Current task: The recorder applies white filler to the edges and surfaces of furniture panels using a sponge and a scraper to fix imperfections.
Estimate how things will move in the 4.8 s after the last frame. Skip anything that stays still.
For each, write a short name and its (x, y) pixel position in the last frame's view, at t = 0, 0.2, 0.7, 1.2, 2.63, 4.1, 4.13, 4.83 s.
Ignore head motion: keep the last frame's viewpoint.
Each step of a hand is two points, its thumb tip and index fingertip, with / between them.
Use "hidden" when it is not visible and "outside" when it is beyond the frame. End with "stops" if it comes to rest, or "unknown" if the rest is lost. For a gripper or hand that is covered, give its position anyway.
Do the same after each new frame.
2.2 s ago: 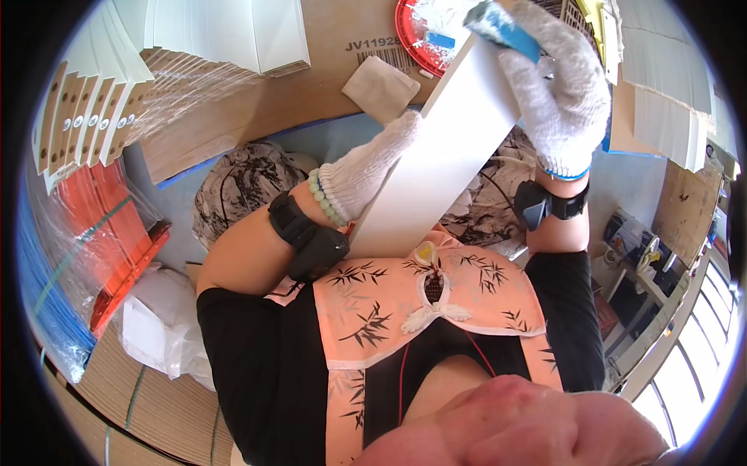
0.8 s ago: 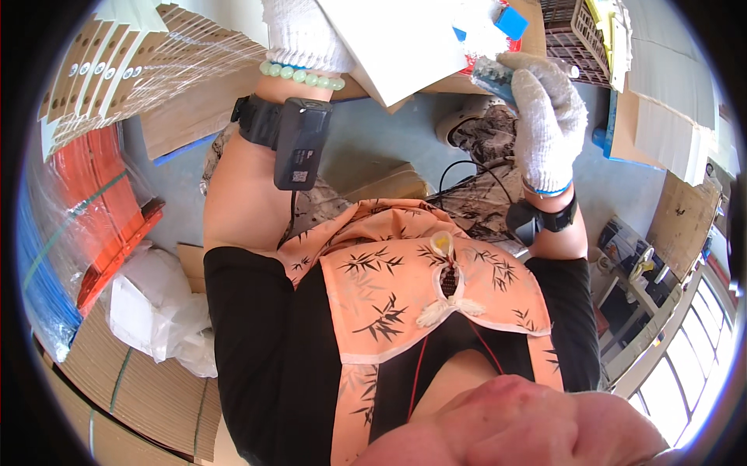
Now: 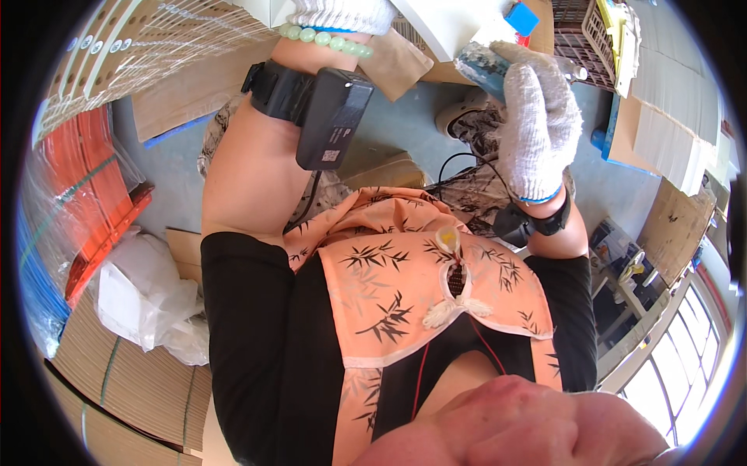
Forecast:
blue filler scraper: (481, 68) (480, 67) (473, 68) (464, 71) (611, 44) (592, 42) (590, 42) (594, 46)
white panel with two round holes: (438, 16) (435, 19) (426, 20) (425, 17) (502, 108) (491, 114) stops
left hand: outside outside outside outside (503, 105)/(489, 91) (491, 106)/(479, 91) (491, 107)/(478, 92) (490, 110)/(471, 96)
right hand: (510, 69)/(493, 50) (510, 69)/(493, 49) (492, 72)/(487, 52) (492, 72)/(484, 51) (637, 66)/(628, 39) (618, 60)/(611, 38) (616, 59)/(608, 37) (617, 62)/(608, 43)

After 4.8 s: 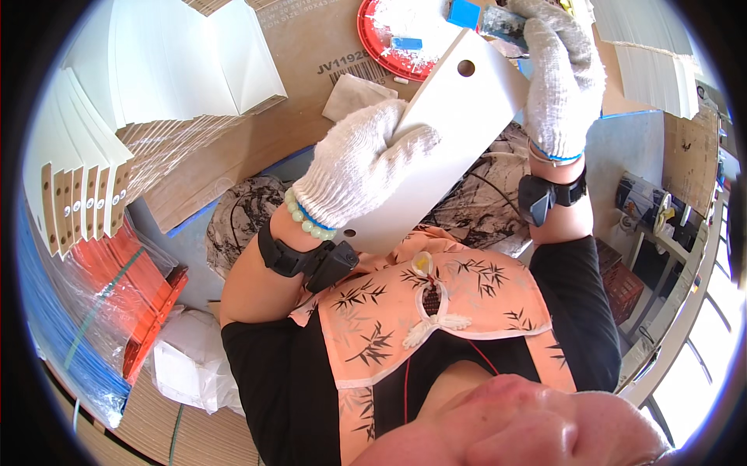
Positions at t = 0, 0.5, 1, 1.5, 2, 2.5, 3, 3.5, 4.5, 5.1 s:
blue filler scraper: (504, 24) (504, 25) (481, 23) (483, 21) (494, 10) (451, 19) (447, 22) (474, 23) (495, 40) (466, 29)
white panel with two round holes: (434, 144) (431, 144) (428, 146) (424, 150) (410, 149) (404, 151) (406, 155) (412, 159) hidden (413, 158)
left hand: (430, 139)/(414, 129) (429, 138)/(413, 129) (425, 141)/(412, 130) (420, 142)/(410, 132) (406, 133)/(398, 128) (405, 132)/(395, 130) (411, 136)/(399, 135) (414, 144)/(401, 139) unknown
right hand: (534, 28)/(516, 13) (529, 34)/(516, 13) (514, 38)/(501, 7) (513, 35)/(500, 7) (510, 33)/(518, 12) (472, 40)/(480, 14) (469, 39)/(479, 18) (491, 38)/(498, 20) (516, 50)/(518, 38) (487, 46)/(490, 22)

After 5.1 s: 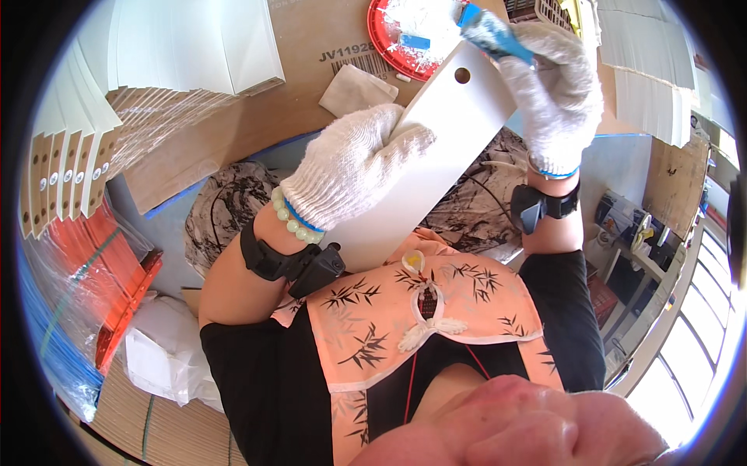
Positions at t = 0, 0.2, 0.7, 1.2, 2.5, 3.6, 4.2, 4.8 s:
blue filler scraper: (496, 37) (491, 27) (512, 14) (435, 56) (445, 51) (456, 36) (455, 37) (448, 42)
white panel with two round holes: (420, 157) (423, 161) (402, 134) (382, 85) (373, 70) (376, 81) (377, 85) (376, 88)
left hand: (416, 138)/(405, 139) (421, 143)/(408, 142) (390, 115)/(390, 99) (316, 5)/(334, 2) (292, 4)/outside (328, 30)/(327, 7) (336, 30)/(335, 5) (337, 34)/(335, 12)
right hand: (512, 58)/(522, 35) (506, 46)/(510, 23) (528, 24)/(532, 13) (444, 58)/(440, 50) (467, 57)/(475, 46) (463, 52)/(476, 35) (464, 50)/(476, 32) (457, 51)/(471, 38)

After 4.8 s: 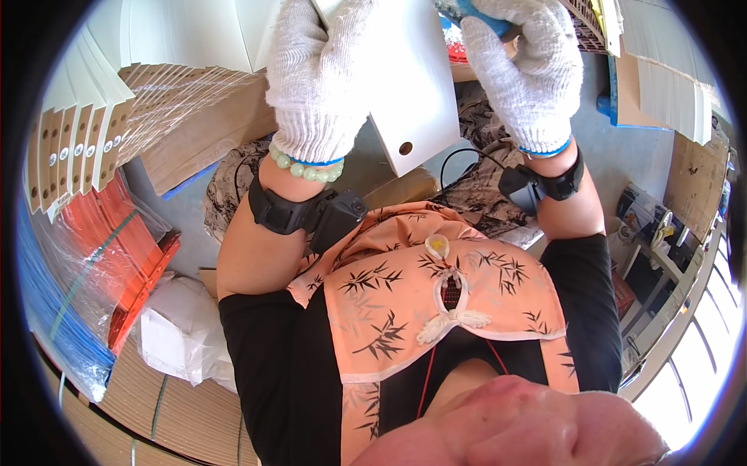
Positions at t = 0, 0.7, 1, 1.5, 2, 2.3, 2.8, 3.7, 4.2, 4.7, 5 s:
blue filler scraper: (467, 13) (463, 21) (454, 30) (455, 32) (463, 42) (450, 29) (454, 35) (456, 36) (453, 30) (453, 54) (460, 66)
white panel with two round holes: (394, 58) (397, 66) (388, 64) (393, 68) (393, 67) (392, 69) (387, 67) (383, 71) (390, 77) (381, 81) (370, 75)
left hand: (353, 5)/outside outside outside outside (296, 1)/outside outside outside outside (293, 4)/outside (272, 1)/outside (250, 6)/outside
right hand: (477, 22)/(490, 8) (470, 33)/(481, 17) (466, 49)/(475, 29) (469, 51)/(479, 35) (468, 63)/(476, 41) (466, 46)/(479, 35) (457, 60)/(468, 40) (457, 65)/(472, 41) (468, 47)/(467, 7) (472, 69)/(458, 34) (468, 83)/(463, 47)

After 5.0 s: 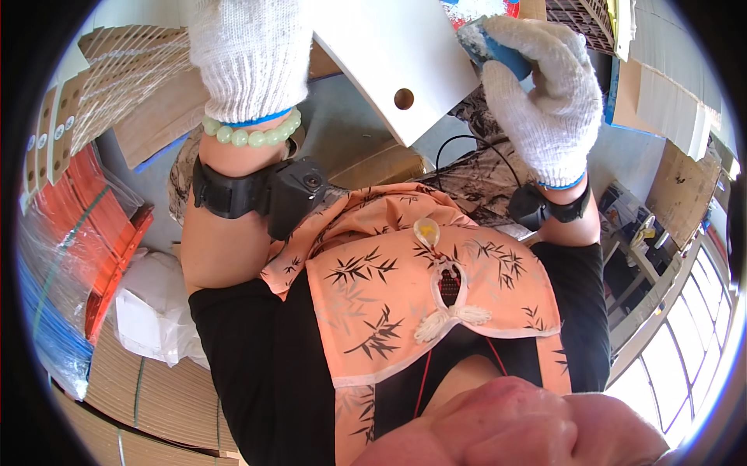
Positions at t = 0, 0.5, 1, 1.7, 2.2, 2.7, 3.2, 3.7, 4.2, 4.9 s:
blue filler scraper: (488, 47) (481, 25) (488, 38) (490, 61) (493, 58) (502, 71) (490, 69) (533, 29) (499, 33) (481, 6)
white panel with two round holes: (385, 41) (391, 46) (387, 42) (372, 37) (380, 39) (387, 38) (387, 47) (393, 54) (382, 51) (395, 61)
right hand: (492, 66)/(497, 27) (496, 53)/(500, 10) (490, 64)/(494, 22) (501, 77)/(491, 44) (501, 78)/(496, 42) (494, 81)/(498, 46) (485, 90)/(485, 53) (547, 40)/(545, 8) (531, 60)/(521, 19) (538, 20)/outside

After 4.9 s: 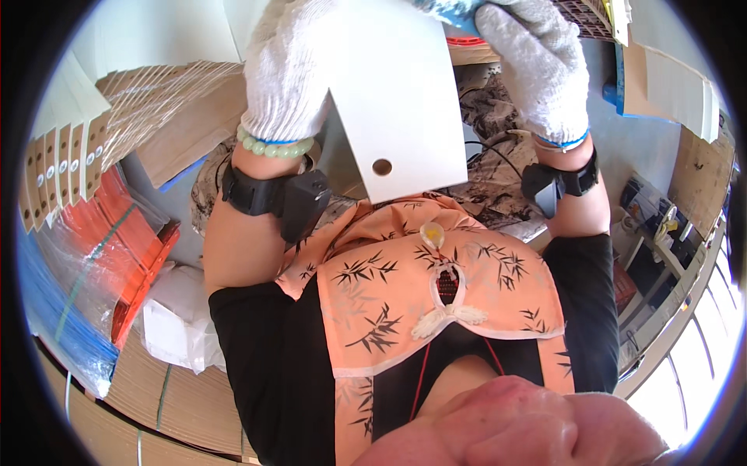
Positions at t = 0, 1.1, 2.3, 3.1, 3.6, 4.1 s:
blue filler scraper: (453, 10) outside outside (442, 2) (439, 7) (432, 28)
white panel with two round holes: (389, 72) outside hidden hidden hidden hidden
right hand: (509, 14)/outside (571, 6)/outside outside outside (464, 2)/outside (456, 27)/(437, 13)

